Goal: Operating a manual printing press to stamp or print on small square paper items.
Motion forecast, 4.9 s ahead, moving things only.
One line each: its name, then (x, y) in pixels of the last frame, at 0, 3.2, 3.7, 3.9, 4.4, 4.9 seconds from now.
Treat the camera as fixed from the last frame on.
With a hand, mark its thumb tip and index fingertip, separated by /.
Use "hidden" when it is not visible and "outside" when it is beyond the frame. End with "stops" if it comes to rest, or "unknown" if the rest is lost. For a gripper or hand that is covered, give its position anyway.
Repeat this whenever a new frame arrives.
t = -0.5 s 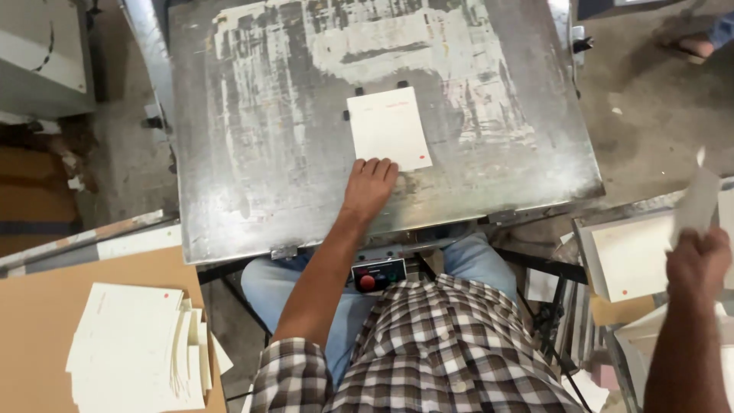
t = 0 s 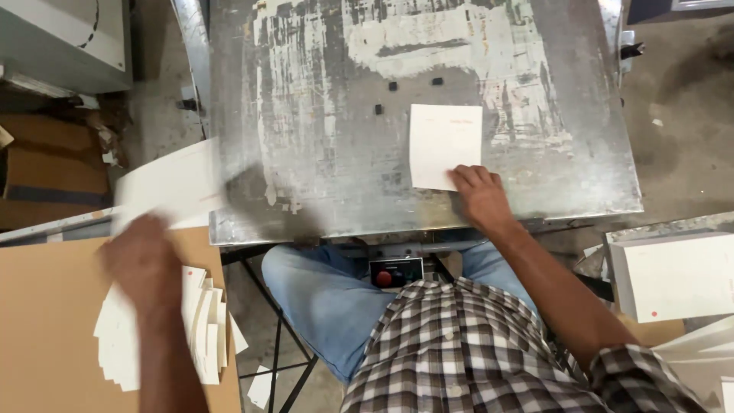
white printed paper sheet: (170, 189) hidden (153, 295) stops
white printed paper sheet: (445, 146) hidden (448, 88) (426, 128) (268, 129) (119, 321)
white printed paper sheet: (682, 278) (711, 273) (729, 272) outside (485, 125) (408, 125)
right hand: (467, 194)/(454, 170) (632, 295)/(650, 277) (690, 304)/(687, 297) outside (513, 175)/(503, 156) (438, 174)/(422, 155)

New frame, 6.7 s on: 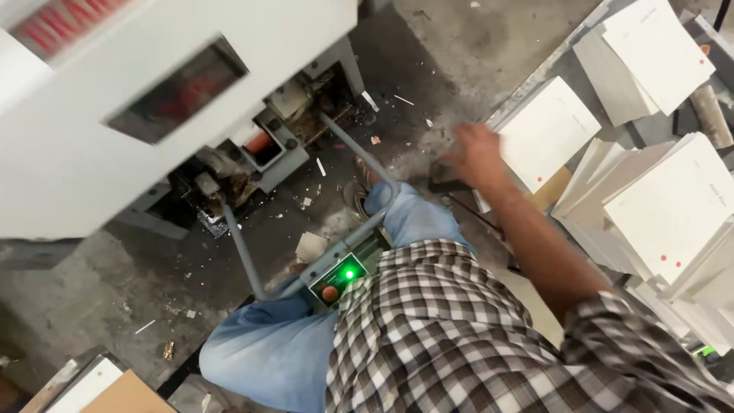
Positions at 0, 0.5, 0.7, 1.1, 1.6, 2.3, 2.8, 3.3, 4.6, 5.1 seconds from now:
white printed paper sheet: hidden hidden hidden hidden (197, 184) (68, 344) outside outside hidden hidden
white printed paper sheet: (548, 132) (545, 131) (545, 130) (543, 130) (572, 110) (297, 155) (251, 177) (258, 179) hidden hidden
right hand: (444, 156)/(450, 128) (515, 177)/(530, 144) (518, 177)/(526, 147) (520, 174)/(526, 148) (563, 154)/(560, 151) (344, 179)/(318, 169) (300, 201)/(273, 195) (300, 204)/(275, 195) (379, 165)/(380, 144) (516, 181)/(533, 147)

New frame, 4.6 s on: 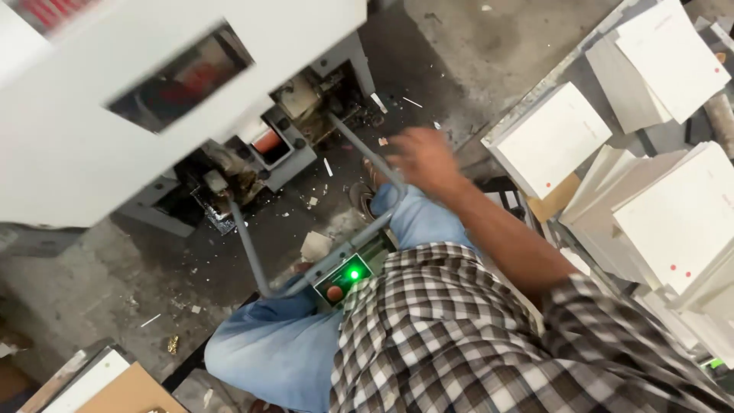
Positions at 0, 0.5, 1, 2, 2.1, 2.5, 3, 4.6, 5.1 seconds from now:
white printed paper sheet: hidden hidden hidden (206, 225) (174, 256) outside outside hidden hidden
white printed paper sheet: (553, 138) (561, 136) (560, 140) (511, 72) (426, 121) (283, 168) (267, 172) hidden hidden
right hand: (392, 163)/(394, 141) (527, 185)/(545, 151) (533, 190)/(540, 159) (517, 106)/(516, 105) (442, 118)/(432, 107) (333, 194)/(305, 185) (317, 194)/(290, 188) (459, 164)/(468, 137) (532, 183)/(547, 152)

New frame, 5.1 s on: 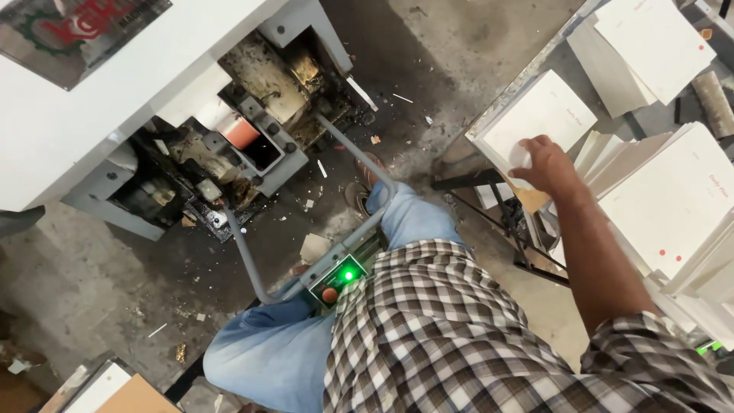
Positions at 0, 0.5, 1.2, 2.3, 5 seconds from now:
white printed paper sheet: hidden hidden (215, 199) outside hidden
white printed paper sheet: (541, 123) (537, 127) (558, 104) (241, 176) hidden
white printed paper sheet: hidden hidden hidden (505, 152) (543, 122)
right hand: (512, 173)/(525, 142) (514, 177)/(519, 148) (558, 132)/(554, 134) (297, 194)/(271, 188) (523, 170)/(525, 146)

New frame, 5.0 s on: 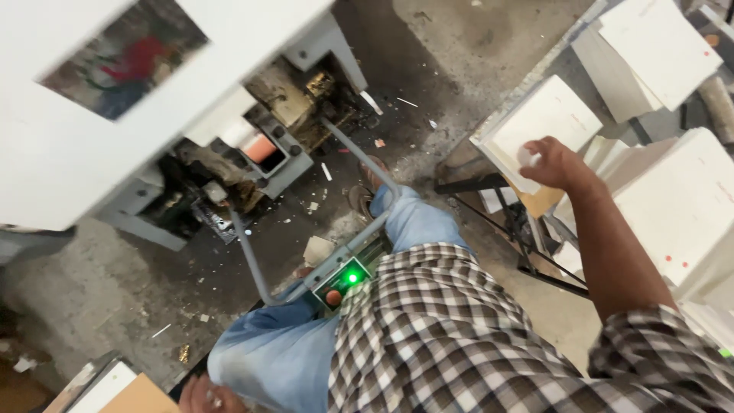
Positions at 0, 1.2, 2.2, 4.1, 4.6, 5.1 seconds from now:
white printed paper sheet: hidden (101, 296) outside hidden hidden outside
white printed paper sheet: (546, 126) (333, 86) (252, 180) hidden hidden (219, 133)
white printed paper sheet: hidden (524, 153) (524, 153) (542, 126) (545, 130) (557, 127)
right hand: (525, 174)/(528, 150) (387, 129)/(376, 114) (305, 194)/(284, 189) (506, 178)/(526, 146) (518, 177)/(525, 152) (543, 168)/(540, 154)

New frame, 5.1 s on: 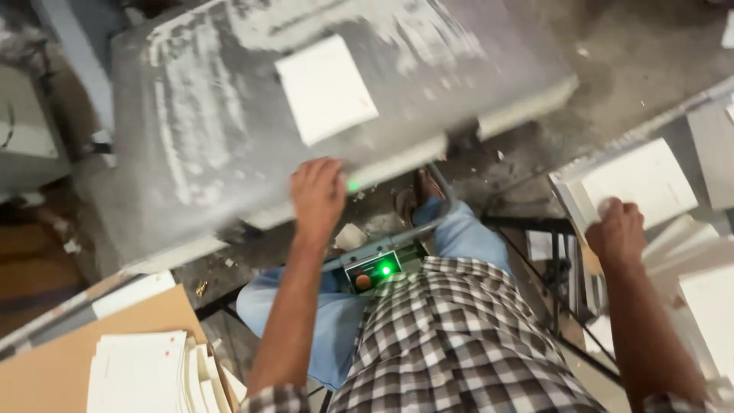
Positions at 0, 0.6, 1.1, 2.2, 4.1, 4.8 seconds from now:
white printed paper sheet: (327, 89) (326, 141) (15, 370) outside stops
white printed paper sheet: (640, 186) (623, 101) (335, 149) (310, 156) hidden (334, 133)
white printed paper sheet: hidden (597, 203) (597, 203) (597, 203) (632, 184) (652, 183)
left hand: (340, 180)/(337, 164) (319, 176)/(321, 166) outside/(65, 405) (289, 389)/(275, 379) unknown
right hand: (604, 223)/(606, 209) (626, 145)/(624, 144) (383, 188)/(364, 167) (340, 192)/(339, 156) (579, 224)/(592, 199) (629, 214)/(627, 206)

